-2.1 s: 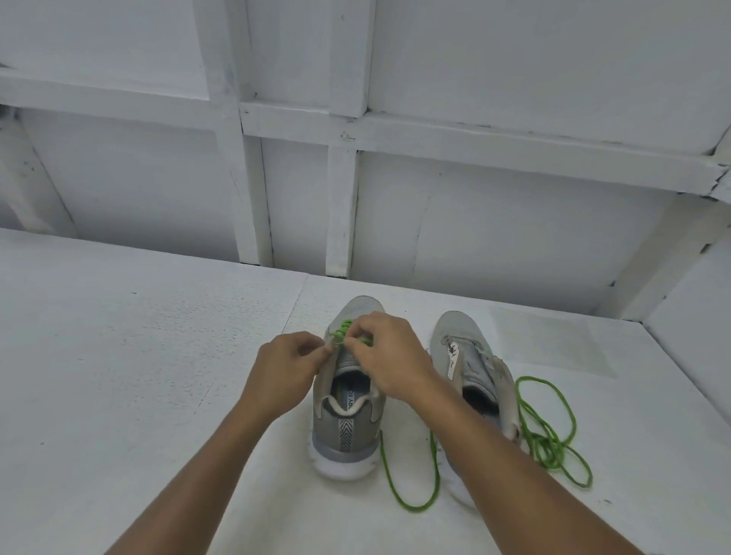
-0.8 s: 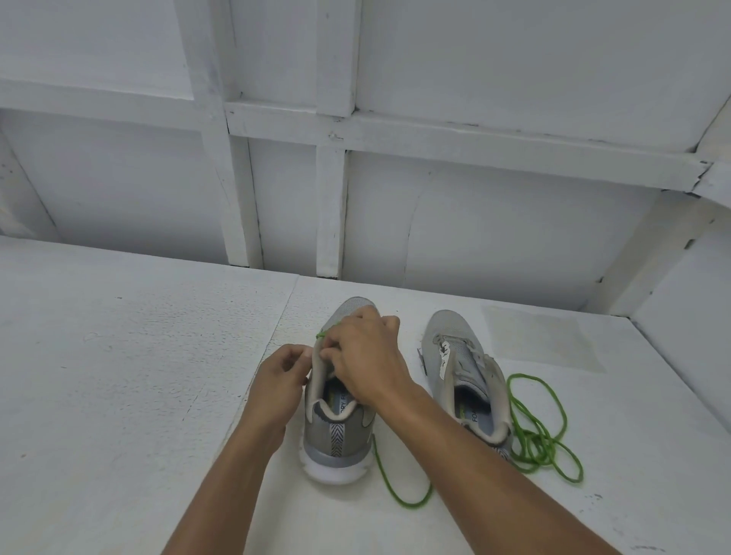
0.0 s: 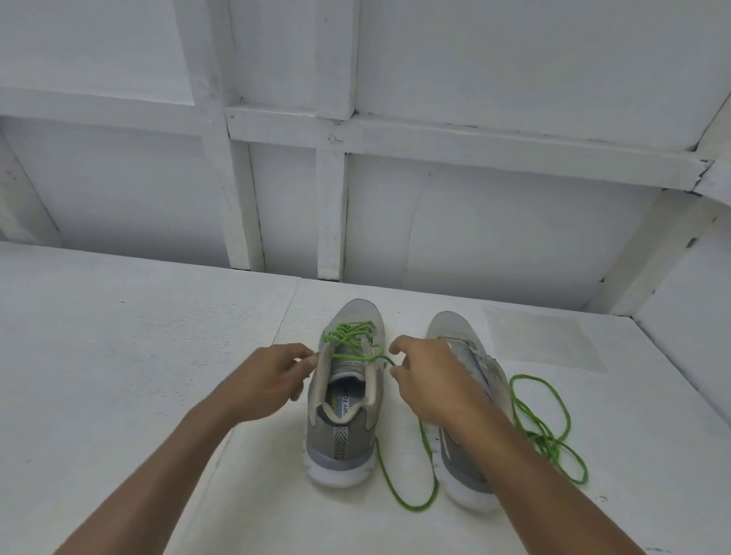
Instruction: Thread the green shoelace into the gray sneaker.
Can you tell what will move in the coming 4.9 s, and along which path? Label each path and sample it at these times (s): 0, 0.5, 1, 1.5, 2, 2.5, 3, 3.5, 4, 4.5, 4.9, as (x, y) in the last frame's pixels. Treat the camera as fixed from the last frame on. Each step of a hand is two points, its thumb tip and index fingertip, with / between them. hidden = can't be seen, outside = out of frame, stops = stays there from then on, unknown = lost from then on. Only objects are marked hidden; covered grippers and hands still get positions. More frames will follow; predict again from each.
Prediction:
left hand: (315, 355)/(319, 373) (275, 311)/(281, 326) (364, 284)/(370, 242) (354, 322)/(350, 321) (350, 322)/(353, 321) (343, 322)/(341, 324) (310, 330)/(306, 314) (340, 326)/(332, 342) (347, 319)/(333, 342) (337, 327)/(323, 342) (331, 339)/(333, 343)
right hand: (393, 362)/(387, 347) (388, 346)/(389, 348) (331, 313)/(332, 312) (361, 311)/(369, 311) (358, 343)/(352, 343) (408, 290)/(404, 319) (404, 329)/(430, 318) (375, 350)/(371, 346) (378, 347)/(370, 345) (364, 350)/(362, 341) (344, 366)/(340, 356)

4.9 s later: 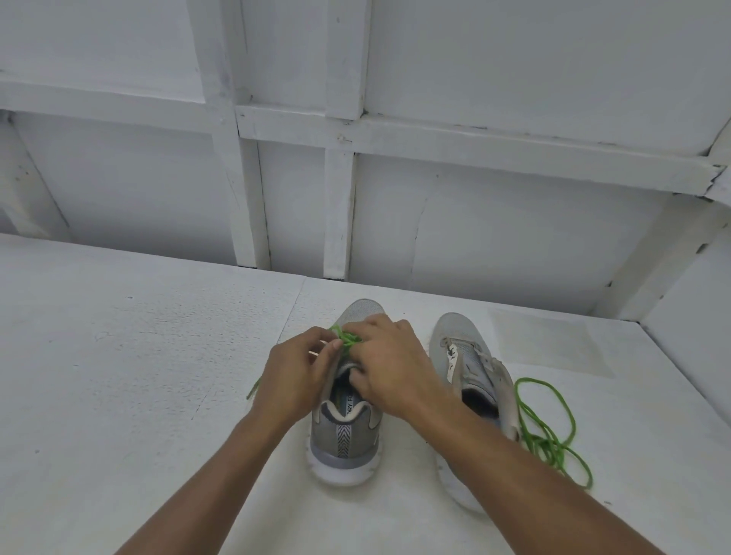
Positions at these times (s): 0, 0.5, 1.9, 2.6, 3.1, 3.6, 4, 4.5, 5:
green shoelace: (345, 338) (353, 334) (353, 340) (351, 337) (367, 337) (368, 333) (366, 339) (362, 340) (357, 342)
left hand: (338, 338)/(339, 342) (336, 329)/(338, 353) (327, 333)/(321, 344) (360, 316)/(365, 315) (364, 336)/(357, 337) (355, 335)/(359, 334) (361, 331)/(360, 333) (347, 333)/(347, 339) (324, 335)/(326, 344)
right hand: (350, 366)/(346, 355) (359, 355)/(370, 345) (376, 319)/(373, 321) (366, 315)/(355, 334) (370, 322)/(369, 321) (373, 356)/(368, 354) (368, 344)/(361, 332) (375, 364)/(375, 362) (385, 377)/(388, 385)

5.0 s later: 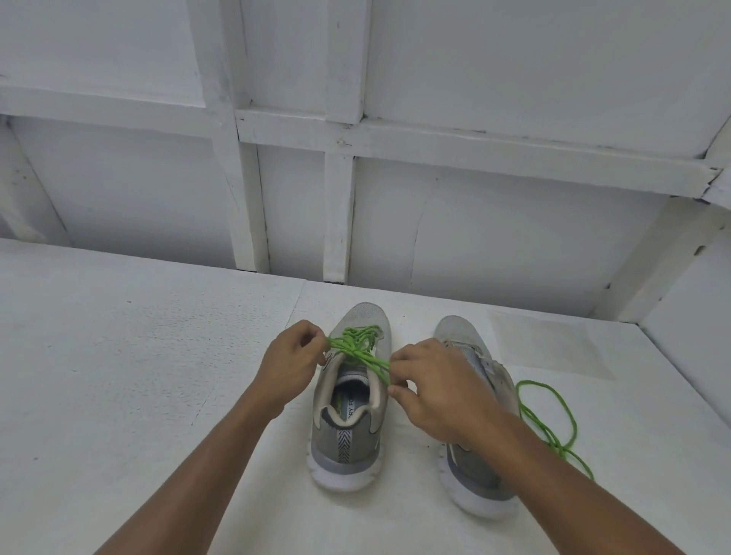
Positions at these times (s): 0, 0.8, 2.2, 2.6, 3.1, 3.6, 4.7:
green shoelace: (552, 435) (552, 435) (552, 435) (552, 435) (552, 435) (574, 463) (573, 449)
gray sneaker: (477, 418) (477, 418) (477, 418) (477, 418) (518, 428) (510, 425) (478, 415)
left hand: (324, 339)/(327, 348) (331, 349)/(337, 346) (333, 349)/(332, 328) (438, 337)/(446, 328) (460, 372)/(461, 366) (459, 373)/(455, 355) (459, 341)/(460, 342)
right hand: (386, 381)/(389, 389) (398, 383)/(413, 397) (402, 400)/(389, 390) (513, 347)/(504, 339) (552, 411)/(546, 411) (527, 410)/(514, 409) (498, 349)/(488, 352)

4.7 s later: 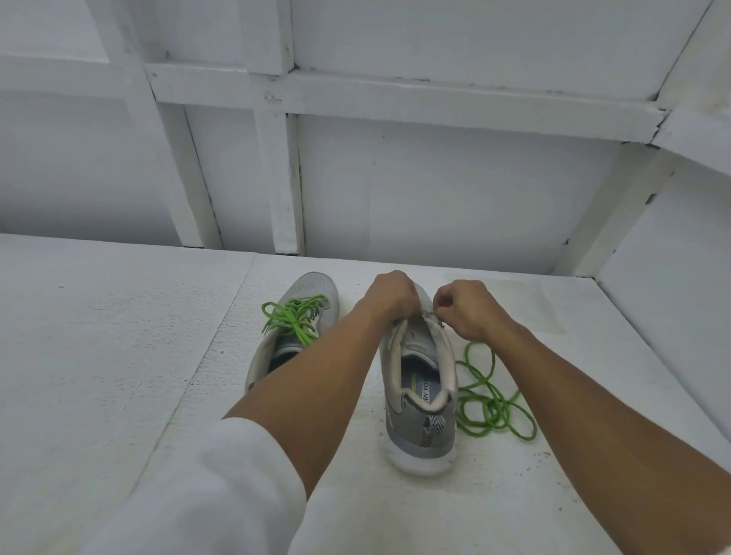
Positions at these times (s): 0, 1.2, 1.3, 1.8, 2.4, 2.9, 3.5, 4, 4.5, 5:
green shoelace: (489, 404) (486, 404) (486, 406) (484, 409) (476, 408) (470, 408) stops
left hand: (408, 305)/(411, 306) (404, 290)/(392, 294) (399, 277)/(386, 279) (411, 283)/(400, 283) (385, 311)/(384, 315) (385, 310)/(387, 314) (386, 302)/(391, 313) (359, 265)/(366, 268) (376, 299)/(375, 303) (399, 310)/(379, 319)
right hand: (445, 311)/(435, 315) (433, 309)/(426, 311) (434, 310)/(427, 312) (413, 288)/(408, 291) (412, 312)/(404, 314) (408, 310)/(403, 315) (401, 308)/(403, 309) (445, 331)/(447, 348) (443, 331)/(439, 346) (440, 332)/(439, 341)

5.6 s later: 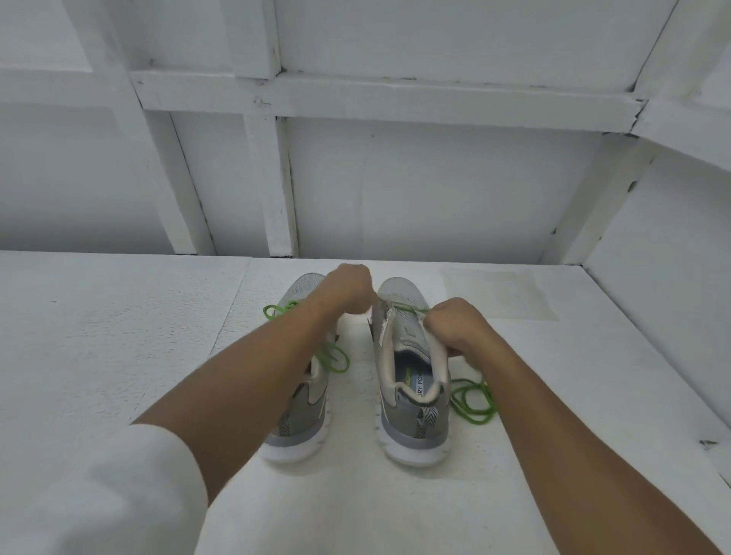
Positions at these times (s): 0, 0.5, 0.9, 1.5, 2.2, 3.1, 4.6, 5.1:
green shoelace: (472, 400) (467, 401) (390, 300) (395, 305) (373, 287) (400, 337) (410, 311) (473, 397)
left hand: (364, 291)/(356, 296) (375, 304)/(379, 287) (312, 190)/(307, 185) (351, 259)/(355, 258) (408, 142)/(426, 149) (398, 306)/(372, 322) (391, 290)/(399, 295) (405, 310)/(400, 304)
right hand: (431, 322)/(425, 329) (439, 324)/(424, 322) (443, 327)/(427, 327) (439, 323)/(431, 313) (441, 325)/(429, 315) (425, 309)/(416, 312) (432, 324)/(432, 325) (431, 326)/(428, 324)

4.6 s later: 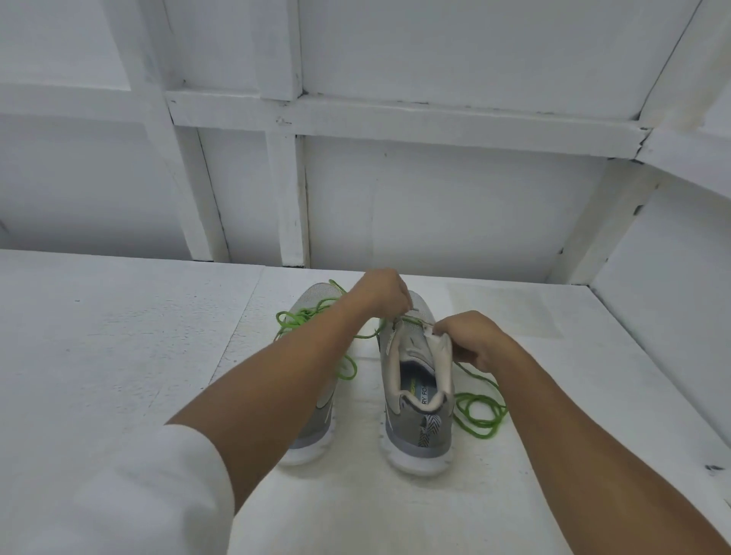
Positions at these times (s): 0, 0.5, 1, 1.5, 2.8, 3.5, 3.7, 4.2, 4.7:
green shoelace: (417, 323) (477, 410) (478, 410) (471, 385) (456, 339) (469, 328) (484, 343) (469, 370) (471, 338)
left hand: (399, 301)/(407, 306) (412, 322)/(408, 316) (413, 323)/(414, 318) (410, 313)/(401, 309) (389, 321)/(390, 328) (422, 300)/(429, 300) (436, 318)/(450, 326) (448, 302)/(449, 302) (488, 210)/(501, 202)
right hand: (438, 336)/(438, 337) (438, 338)/(435, 336) (436, 336)/(437, 336) (468, 279)/(462, 294) (491, 264)/(492, 275) (491, 257)/(498, 262) (487, 280)/(487, 293) (460, 334)/(460, 338) (471, 278)/(466, 295)

